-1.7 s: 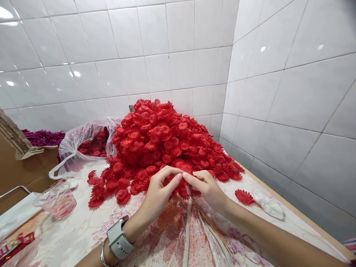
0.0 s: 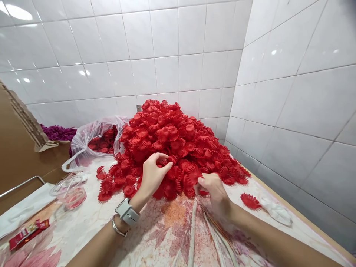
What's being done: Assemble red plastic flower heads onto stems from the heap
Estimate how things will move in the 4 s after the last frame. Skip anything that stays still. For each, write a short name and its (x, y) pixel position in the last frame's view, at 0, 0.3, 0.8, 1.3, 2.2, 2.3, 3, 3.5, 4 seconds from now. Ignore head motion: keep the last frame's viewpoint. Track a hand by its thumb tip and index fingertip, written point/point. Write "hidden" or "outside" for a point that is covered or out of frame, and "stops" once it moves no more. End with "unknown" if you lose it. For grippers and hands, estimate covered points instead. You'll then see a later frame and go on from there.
red plastic flower head: (195, 180) (192, 181) (189, 180) (192, 179) (189, 185) (188, 185) (190, 179) hidden hidden
left hand: (172, 162)/(170, 161) (189, 176)/(189, 184) (185, 173)/(186, 169) (186, 174)/(187, 171) (190, 179)/(189, 185) (190, 177)/(188, 183) (186, 173)/(185, 179) (170, 161)/(170, 163) (154, 158)/(161, 152)
right hand: (197, 180)/(202, 201) (193, 179)/(196, 200) (188, 173)/(197, 190) (191, 172)/(193, 192) (189, 174)/(197, 202) (188, 174)/(195, 200) (187, 176)/(195, 191) (198, 165)/(190, 187) (186, 185)/(195, 200)

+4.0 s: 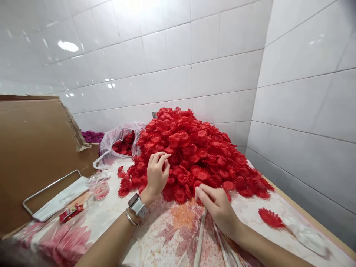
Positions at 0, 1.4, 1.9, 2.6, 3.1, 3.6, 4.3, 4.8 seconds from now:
stacked red flower head: hidden hidden hidden (117, 131) (142, 238) outside hidden outside
left hand: (165, 161)/(172, 156) (134, 156)/(131, 152) (133, 154)/(131, 151) (115, 122)/(124, 132) (141, 216)/outside outside unknown
right hand: (194, 189)/(203, 205) (190, 211)/(195, 231) (189, 206)/(196, 227) (194, 206)/(200, 227) (243, 188)/(237, 205) outside unknown

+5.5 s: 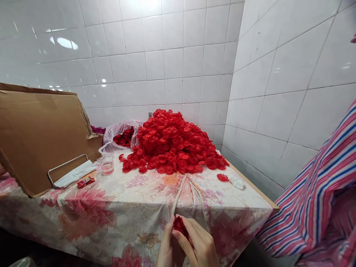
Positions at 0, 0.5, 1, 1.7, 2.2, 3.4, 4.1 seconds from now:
stacked red flower head: (180, 226) (180, 213) (184, 216) (190, 226) (169, 244) hidden (201, 256)
left hand: (176, 216)/(182, 218) (175, 211)/(182, 207) (183, 221)/(177, 212) (183, 219)/(180, 210) (158, 216)/(165, 237) (157, 249)/(160, 215) (182, 236)/(181, 208)
right hand: (177, 232)/(173, 221) (189, 219)/(189, 205) (180, 231)/(188, 205) (186, 226)/(186, 205) (199, 237)/(189, 214) (208, 218)/(215, 251) (205, 216)/(206, 245)

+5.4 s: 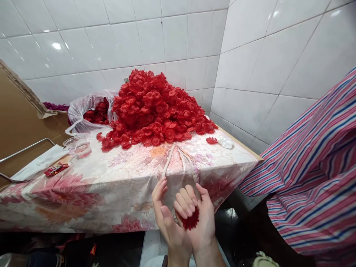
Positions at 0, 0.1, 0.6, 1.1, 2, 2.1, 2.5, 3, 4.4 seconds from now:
stacked red flower head: (190, 218) (188, 218) (193, 209) (174, 163) (157, 120) (158, 121) (160, 123) stops
left hand: (159, 205)/(165, 184) (161, 205)/(165, 184) (171, 197)/(174, 181) (164, 117)/(170, 119) (155, 116)/(156, 117) (157, 119)/(157, 118) (159, 122)/(158, 122) (160, 124)/(160, 119) (161, 127)/(159, 123)
right hand: (195, 184)/(199, 208) (195, 182)/(194, 202) (205, 176)/(201, 194) (150, 108)/(151, 116) (160, 123)/(157, 117) (161, 122)/(158, 118) (160, 123)/(162, 122) (159, 119)/(160, 124) (157, 122)/(163, 131)

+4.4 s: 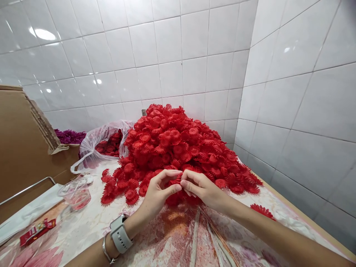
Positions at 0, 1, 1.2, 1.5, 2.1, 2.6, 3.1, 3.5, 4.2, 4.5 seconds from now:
stacked red flower head: (180, 181) (182, 189) (185, 191) (188, 186) (222, 146) (199, 174) (191, 178) (183, 174) (183, 178) (183, 179)
red plastic flower head: hidden hidden hidden hidden (173, 185) (176, 233) (171, 218) stops
left hand: (183, 186)/(180, 177) (184, 190)/(178, 203) (186, 189)/(186, 205) (187, 184)/(185, 204) (168, 184)/(172, 197) (170, 221)/(158, 225) (195, 185)/(193, 178) (183, 181)/(184, 168) (185, 184)/(179, 183) (183, 183)/(181, 184)
right hand: (178, 181)/(186, 190) (175, 189)/(189, 195) (177, 186)/(194, 194) (184, 178)/(195, 189) (218, 139)/(230, 154) (192, 165)/(206, 174) (188, 166)/(194, 181) (184, 175)/(187, 180) (184, 174)/(191, 176) (184, 177)/(191, 178)

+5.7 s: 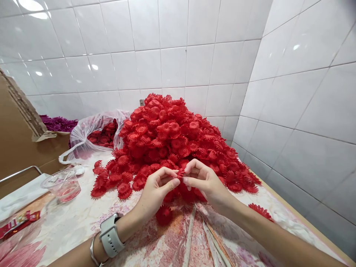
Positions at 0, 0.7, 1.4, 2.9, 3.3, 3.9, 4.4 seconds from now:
stacked red flower head: (181, 174) (184, 176) (186, 170) (199, 159) (188, 168) (193, 165) (184, 183)
left hand: (183, 182)/(177, 181) (178, 181)/(171, 186) (173, 171)/(169, 180) (172, 169)/(169, 169) (172, 171)/(168, 178) (172, 172)/(169, 179) (180, 180)/(180, 183)
right hand: (180, 178)/(188, 175) (196, 181)/(191, 165) (195, 178)/(192, 164) (202, 159)/(196, 147) (190, 162)/(188, 161) (190, 161)/(188, 156) (179, 178)/(181, 181)

